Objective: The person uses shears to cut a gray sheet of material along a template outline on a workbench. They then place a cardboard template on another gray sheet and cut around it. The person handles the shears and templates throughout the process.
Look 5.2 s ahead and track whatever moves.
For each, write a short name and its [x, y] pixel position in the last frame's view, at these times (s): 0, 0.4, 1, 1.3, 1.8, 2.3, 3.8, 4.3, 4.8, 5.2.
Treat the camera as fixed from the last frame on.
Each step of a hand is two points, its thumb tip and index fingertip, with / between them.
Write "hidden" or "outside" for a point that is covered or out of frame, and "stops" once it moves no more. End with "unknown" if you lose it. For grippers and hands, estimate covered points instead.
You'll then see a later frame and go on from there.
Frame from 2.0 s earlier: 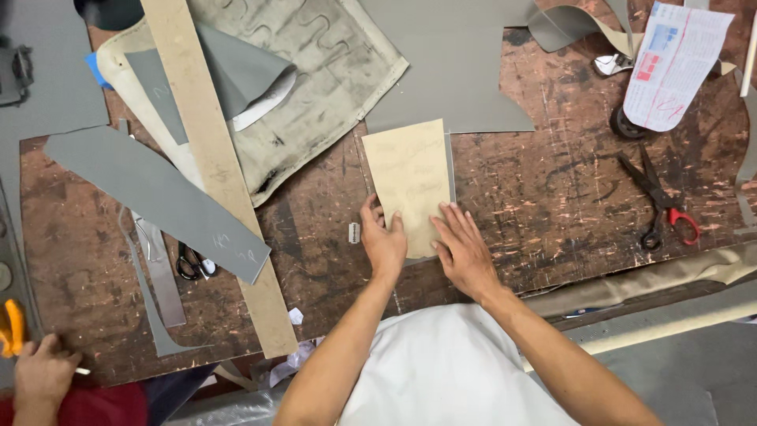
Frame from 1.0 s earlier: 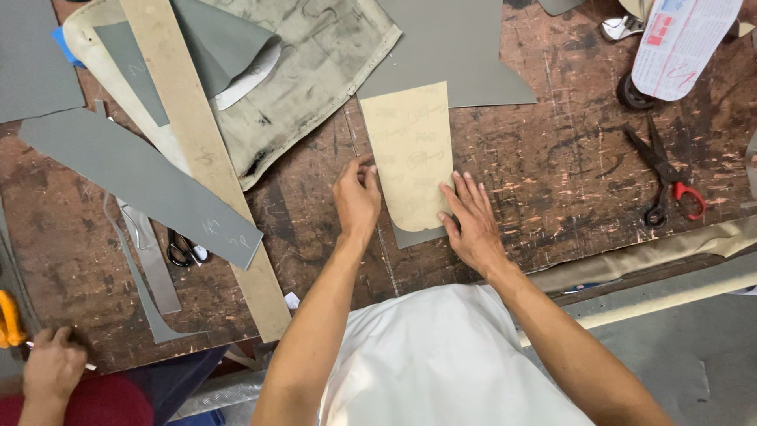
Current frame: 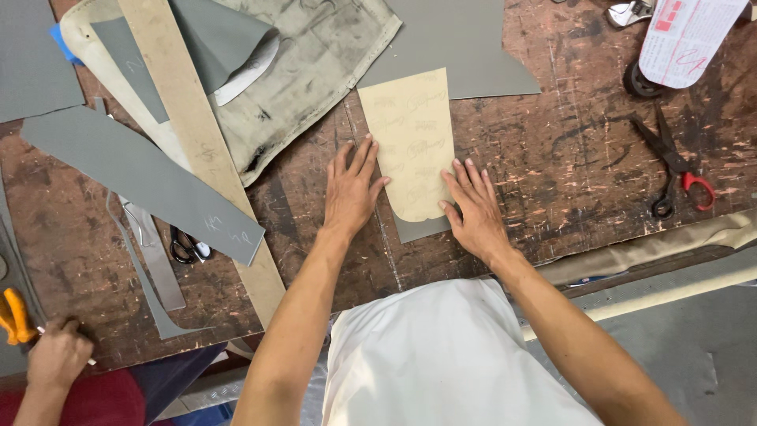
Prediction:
left hand: [389, 182]/[374, 143] [389, 181]/[374, 140] [374, 174]/[371, 136] [390, 187]/[375, 138] [391, 187]/[376, 139] [392, 189]/[376, 139] [394, 172]/[378, 137] [397, 178]/[385, 118] [397, 176]/[393, 103] [391, 171]/[391, 104]
right hand: [442, 204]/[444, 170] [441, 201]/[444, 167] [455, 197]/[455, 163] [466, 192]/[463, 160] [458, 193]/[458, 159] [451, 198]/[458, 162] [442, 205]/[458, 161] [442, 207]/[457, 162] [441, 205]/[457, 161] [542, 151]/[554, 128]

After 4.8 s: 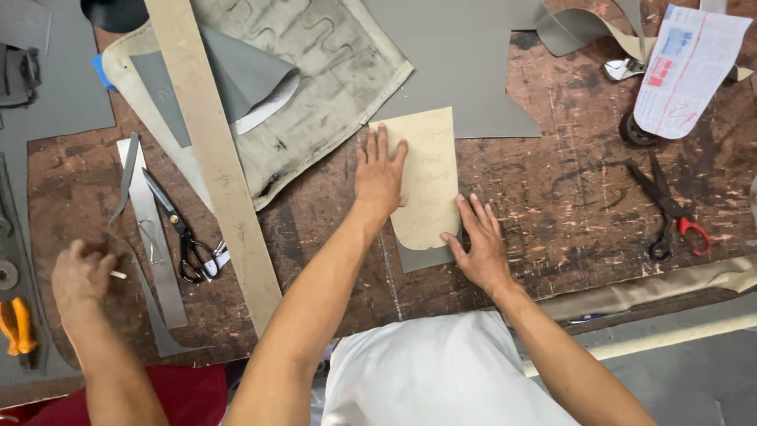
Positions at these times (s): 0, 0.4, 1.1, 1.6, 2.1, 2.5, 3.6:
white printed paper template: [687, 70] [687, 70] [689, 61] outside outside outside hidden
metal ball bearing: [639, 128] [639, 128] [639, 128] [639, 128] [633, 128] [634, 127] [429, 159]
left hand: [402, 207]/[402, 138] [396, 201]/[399, 139] [385, 212]/[389, 135] [382, 214]/[399, 133] [381, 211]/[399, 131] [394, 210]/[404, 128] [384, 151]/[361, 114]
right hand: [444, 237]/[460, 196] [542, 191]/[554, 169] [702, 82]/[708, 72] outside [607, 146]/[636, 104] [610, 141]/[649, 102] [448, 186]/[444, 137]

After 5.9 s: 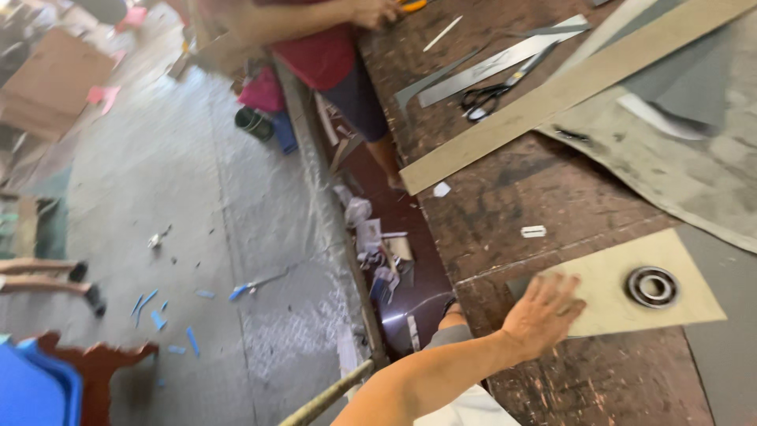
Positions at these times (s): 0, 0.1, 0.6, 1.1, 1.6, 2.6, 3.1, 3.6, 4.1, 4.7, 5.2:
shears with red and black handles: hidden hidden hidden hidden [726, 404] [656, 399] [639, 400] [629, 401] [628, 403] [623, 404] [597, 410]
left hand: [563, 327]/[582, 301] [567, 334]/[584, 303] [560, 329]/[576, 301] [558, 340]/[574, 308] [554, 337]/[571, 313] [537, 346]/[548, 326] [538, 344]/[548, 320] [535, 345]/[550, 327] [536, 345]/[552, 328] [537, 346]/[552, 329] [535, 345]/[548, 312]

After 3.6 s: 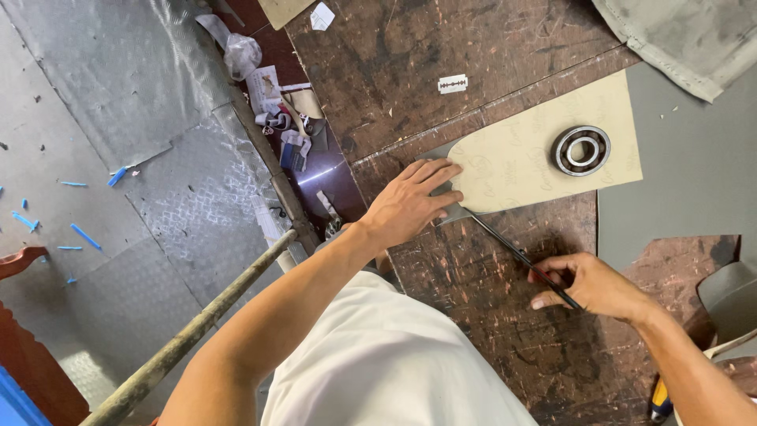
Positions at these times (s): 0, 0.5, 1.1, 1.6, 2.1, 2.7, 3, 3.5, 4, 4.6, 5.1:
shears with red and black handles: [528, 262] [526, 262] [521, 264] [497, 271] [485, 271] [461, 265] [442, 257] [446, 251] [483, 248] [513, 235] [511, 235]
left hand: [443, 219]/[461, 198] [444, 219]/[462, 198] [445, 220]/[462, 200] [444, 219]/[461, 182] [442, 220]/[461, 180] [437, 196]/[464, 179] [430, 196]/[462, 176] [441, 196]/[462, 176] stops
right hand: [532, 305]/[536, 285] [530, 308]/[534, 287] [522, 305]/[528, 287] [490, 309]/[497, 294] [471, 300]/[476, 288] [443, 297]/[446, 285] [416, 283]/[420, 277] [419, 281]/[423, 277] [478, 293]/[478, 282] [520, 279]/[517, 262] [516, 276]/[515, 261]

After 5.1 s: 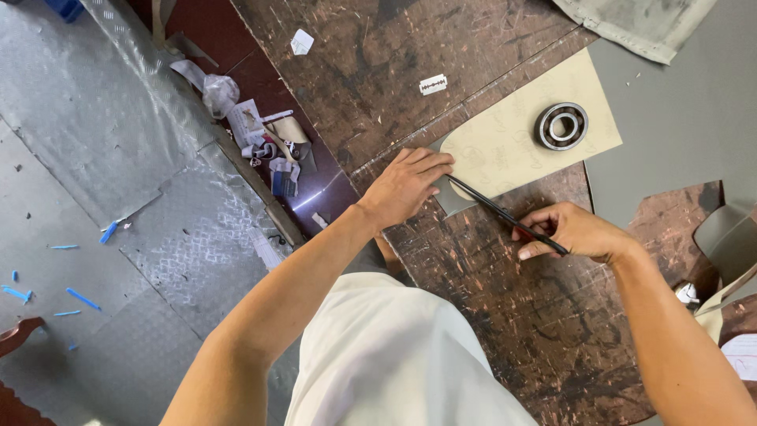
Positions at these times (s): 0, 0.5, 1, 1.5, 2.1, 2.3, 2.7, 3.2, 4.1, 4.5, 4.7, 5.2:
shears with red and black handles: [509, 219] [489, 233] [481, 235] [471, 237] [459, 235] [456, 235] [443, 235] [424, 236] [396, 227] [392, 214] [391, 208] [394, 200]
left hand: [435, 194]/[450, 170] [435, 193]/[460, 155] [437, 193]/[462, 155] [436, 193]/[463, 155] [429, 156]/[460, 150] [426, 156]/[459, 152] [425, 157]/[456, 155] [425, 168]/[467, 159] [415, 173]/[482, 165] [410, 170]/[477, 142] [409, 166]/[476, 142] [404, 163]/[477, 142]
right hand: [521, 256]/[517, 243] [493, 275]/[491, 260] [478, 275]/[482, 259] [462, 273]/[466, 261] [445, 269]/[449, 262] [440, 268]/[445, 262] [423, 268]/[429, 262] [397, 265]/[404, 260] [361, 243]/[370, 240] [352, 228]/[360, 228] [351, 215]/[358, 218] [353, 199]/[362, 204]

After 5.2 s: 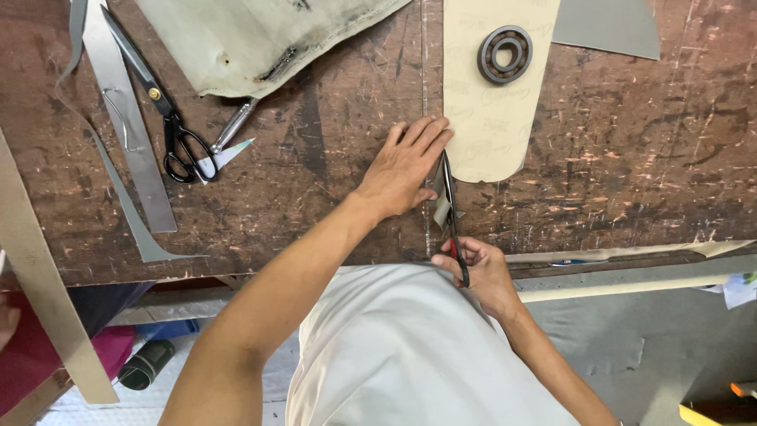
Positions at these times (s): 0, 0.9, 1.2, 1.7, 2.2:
shears with red and black handles: [454, 225] [444, 219] [444, 214] stops
left hand: [429, 200]/[450, 131] [422, 203]/[456, 119] [421, 205]/[455, 118] [422, 203]/[438, 110] [417, 213]/[441, 123]
right hand: [434, 262]/[442, 253] [422, 251]/[430, 244] [424, 251]/[432, 245] [426, 251]/[434, 244] [420, 248]/[431, 244]

